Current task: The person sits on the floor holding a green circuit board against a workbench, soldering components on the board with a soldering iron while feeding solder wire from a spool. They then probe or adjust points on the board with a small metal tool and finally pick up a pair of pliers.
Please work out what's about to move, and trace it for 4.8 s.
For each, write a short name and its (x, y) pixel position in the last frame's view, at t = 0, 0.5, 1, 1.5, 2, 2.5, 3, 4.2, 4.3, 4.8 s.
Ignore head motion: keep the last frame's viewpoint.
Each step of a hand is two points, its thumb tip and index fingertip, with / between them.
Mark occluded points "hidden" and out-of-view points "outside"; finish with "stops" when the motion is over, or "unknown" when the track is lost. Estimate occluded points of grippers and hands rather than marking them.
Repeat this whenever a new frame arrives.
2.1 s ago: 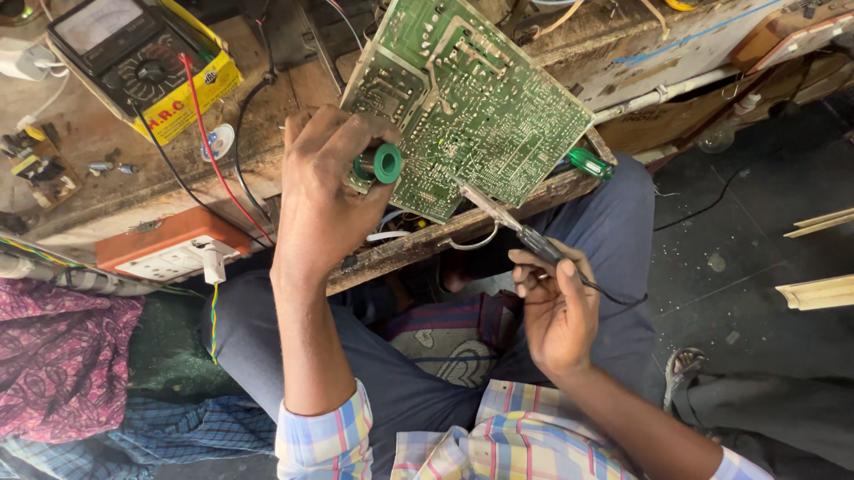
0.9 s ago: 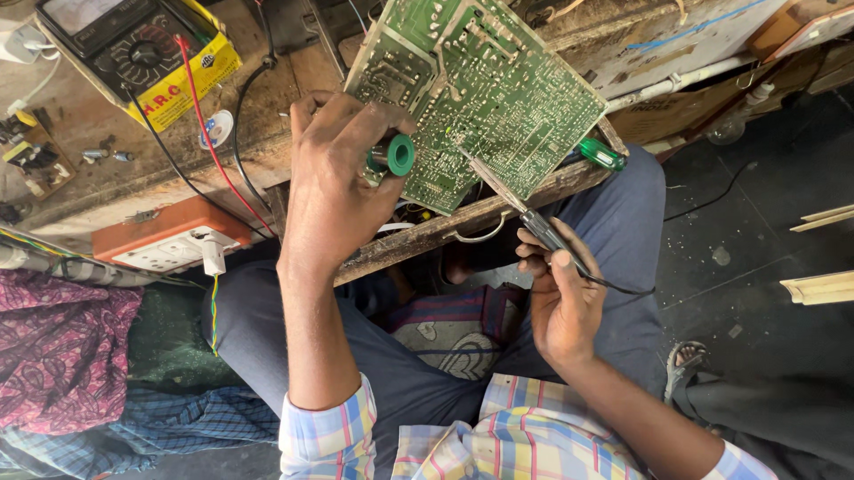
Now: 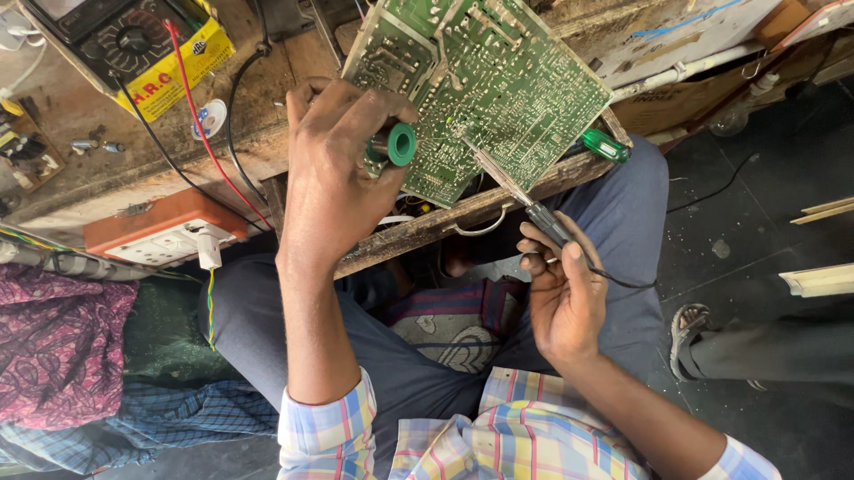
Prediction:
green solder wire spool: (396, 144) (402, 144) (402, 145) (404, 145) (400, 144) (397, 143) (406, 142) stops
left hand: (397, 156)/(405, 115) (407, 152)/(411, 116) (404, 153)/(411, 115) (402, 152)/(412, 116) (406, 147)/(407, 121) (400, 153)/(406, 113) (406, 157)/(412, 116) (416, 142)/(426, 111) stops
right hand: (577, 248)/(557, 214) (577, 245)/(551, 215) (577, 245)/(550, 216) stops

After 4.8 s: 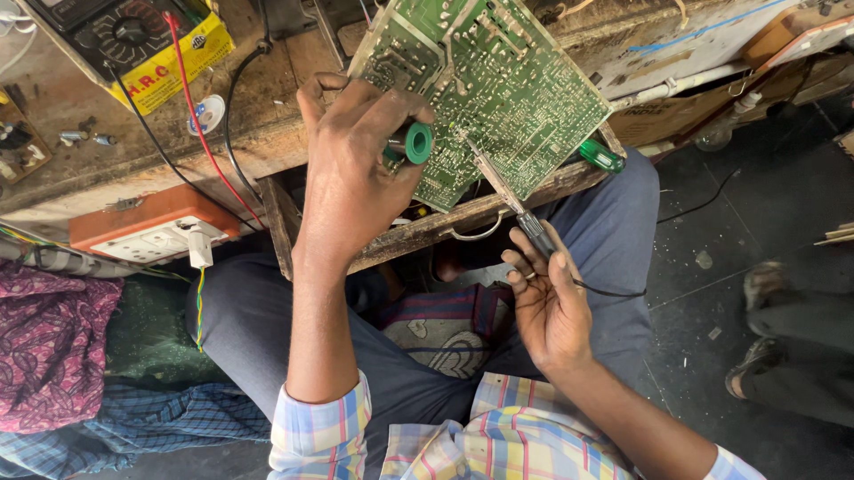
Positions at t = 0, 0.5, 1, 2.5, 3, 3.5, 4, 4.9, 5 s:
soldering iron with black handle: (524, 219) (529, 224) (613, 194) (573, 186) (567, 193) (563, 196) stops
green solder wire spool: (414, 144) (379, 139) (389, 140) (421, 138) stops
left hand: (418, 146)/(424, 117) (394, 138)/(387, 108) (393, 151)/(392, 111) (398, 152)/(421, 110) stops
right hand: (563, 257)/(541, 224) (567, 261)/(544, 231) (678, 223)/(649, 195) (625, 209)/(604, 183) (615, 219)/(601, 189) (602, 224)/(595, 193) (599, 226)/(595, 193) stops

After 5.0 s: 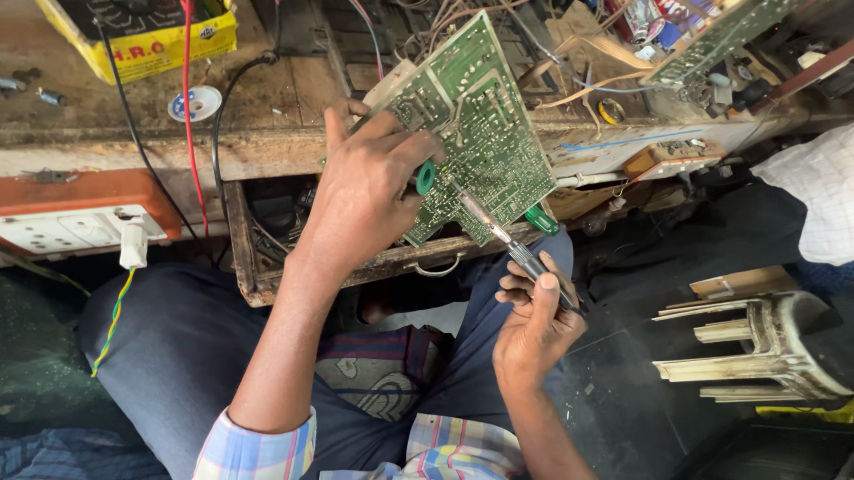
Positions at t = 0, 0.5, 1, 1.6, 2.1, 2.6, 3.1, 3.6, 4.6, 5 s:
right hand: (550, 277)/(543, 255) (551, 279)/(542, 255) (549, 278)/(538, 255) (542, 283)/(537, 259) (543, 282)/(537, 258) (549, 284)/(539, 260) (549, 281)/(539, 259) (550, 276)/(532, 258) (532, 283)/(520, 264) (536, 283)/(526, 264)

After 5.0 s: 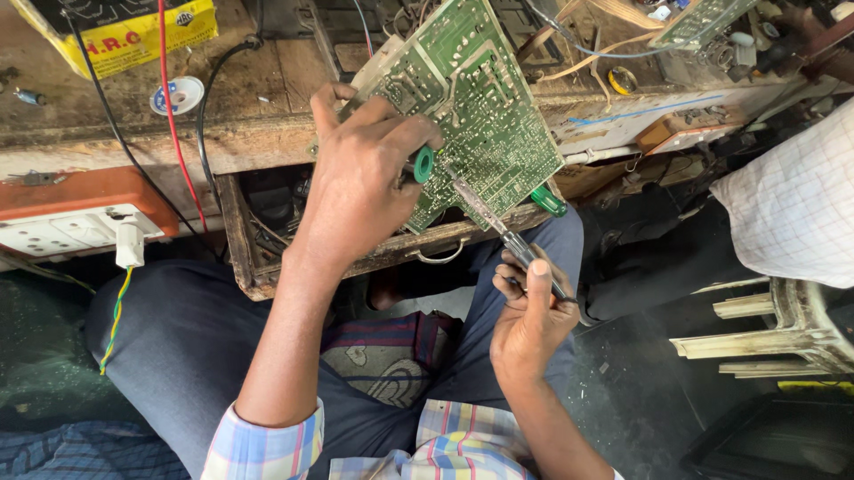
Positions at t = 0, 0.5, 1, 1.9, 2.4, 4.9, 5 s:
soldering iron with black handle: (512, 241) (536, 238) (563, 227) (573, 198) (557, 196) hidden hidden
green solder wire spool: (420, 165) (308, 109) (270, 148) (287, 136) (284, 136) hidden hidden
left hand: (406, 173)/(431, 144) (346, 117)/(323, 92) (327, 164)/(311, 141) (331, 139)/(310, 124) (331, 142)/(310, 128) unknown
right hand: (542, 266)/(532, 247) (566, 259)/(557, 241) (595, 246)/(583, 224) (619, 207)/(612, 188) (595, 202)/(581, 192) unknown

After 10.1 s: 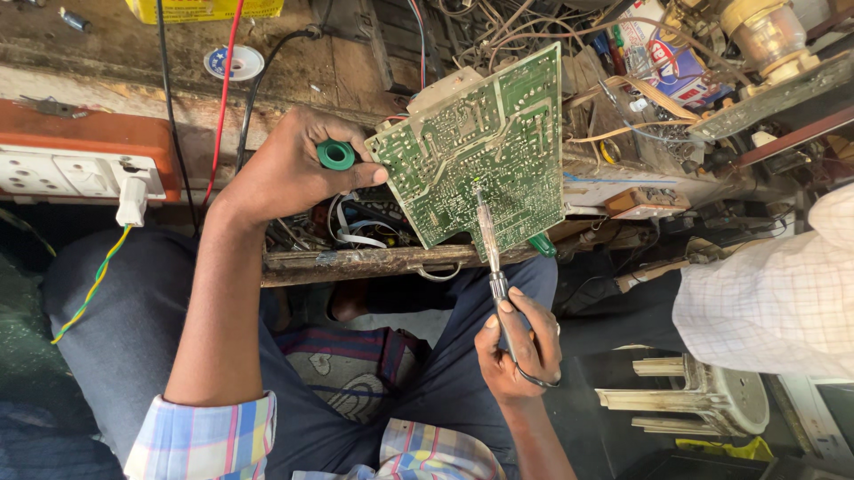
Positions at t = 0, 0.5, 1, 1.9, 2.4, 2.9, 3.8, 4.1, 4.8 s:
soldering iron with black handle: (498, 283) (498, 283) (497, 283) (496, 283) (499, 282) (508, 288) (565, 276) (558, 265) (555, 257)
right hand: (496, 313)/(508, 304) (495, 313)/(506, 304) (494, 313)/(506, 303) (494, 313)/(505, 302) (496, 313)/(509, 302) (506, 319)/(522, 308) (601, 296)/(591, 282) (591, 285)/(582, 271) (589, 278)/(580, 264)

